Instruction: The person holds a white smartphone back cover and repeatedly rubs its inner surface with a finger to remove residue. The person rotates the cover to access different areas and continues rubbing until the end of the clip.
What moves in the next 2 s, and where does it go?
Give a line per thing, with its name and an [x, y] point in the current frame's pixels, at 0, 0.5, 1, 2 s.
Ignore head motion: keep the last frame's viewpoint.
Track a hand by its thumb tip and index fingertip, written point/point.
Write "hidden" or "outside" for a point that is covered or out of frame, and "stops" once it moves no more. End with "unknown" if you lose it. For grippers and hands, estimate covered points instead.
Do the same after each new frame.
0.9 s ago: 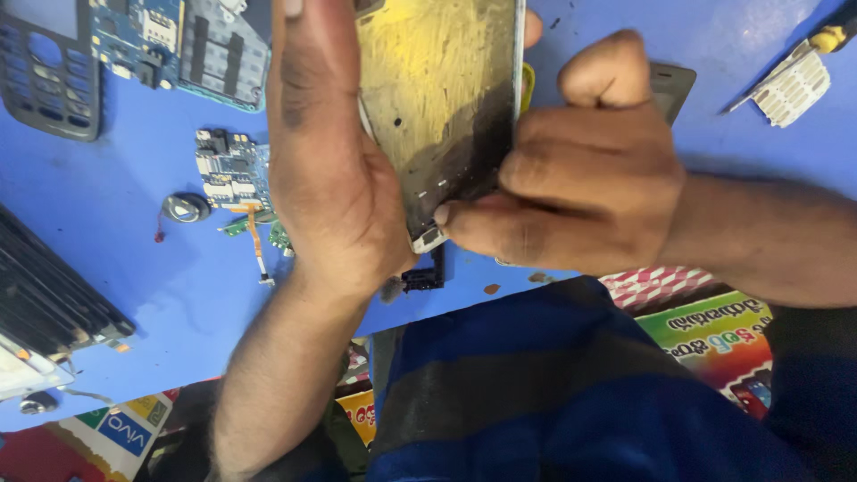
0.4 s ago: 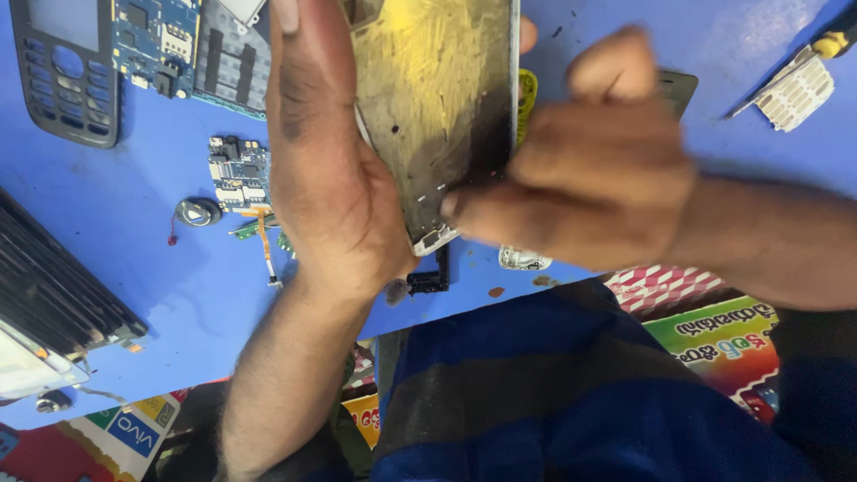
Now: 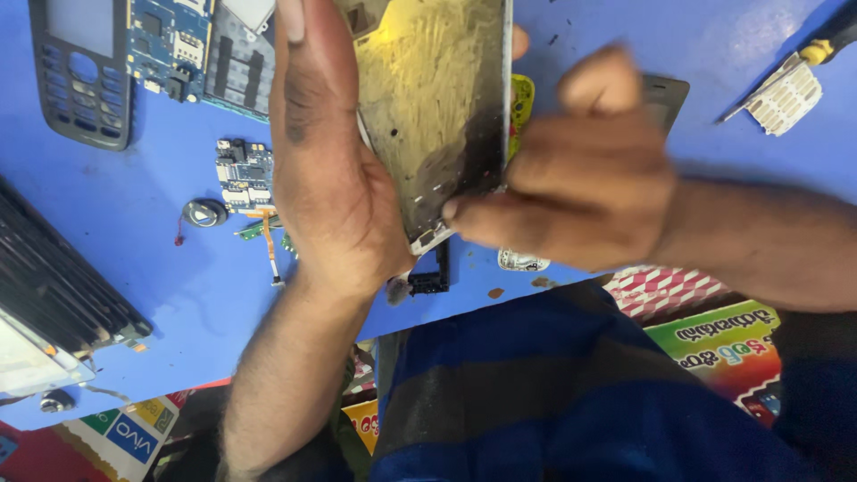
white smartphone back cover: [430, 88] [425, 93] [411, 121] outside
left hand: [337, 121]/[322, 31] [270, 49]/outside [247, 62]/outside unknown
right hand: [465, 218]/[459, 218] [468, 208]/[443, 215] [483, 217]/[463, 225] [851, 218]/[853, 213]

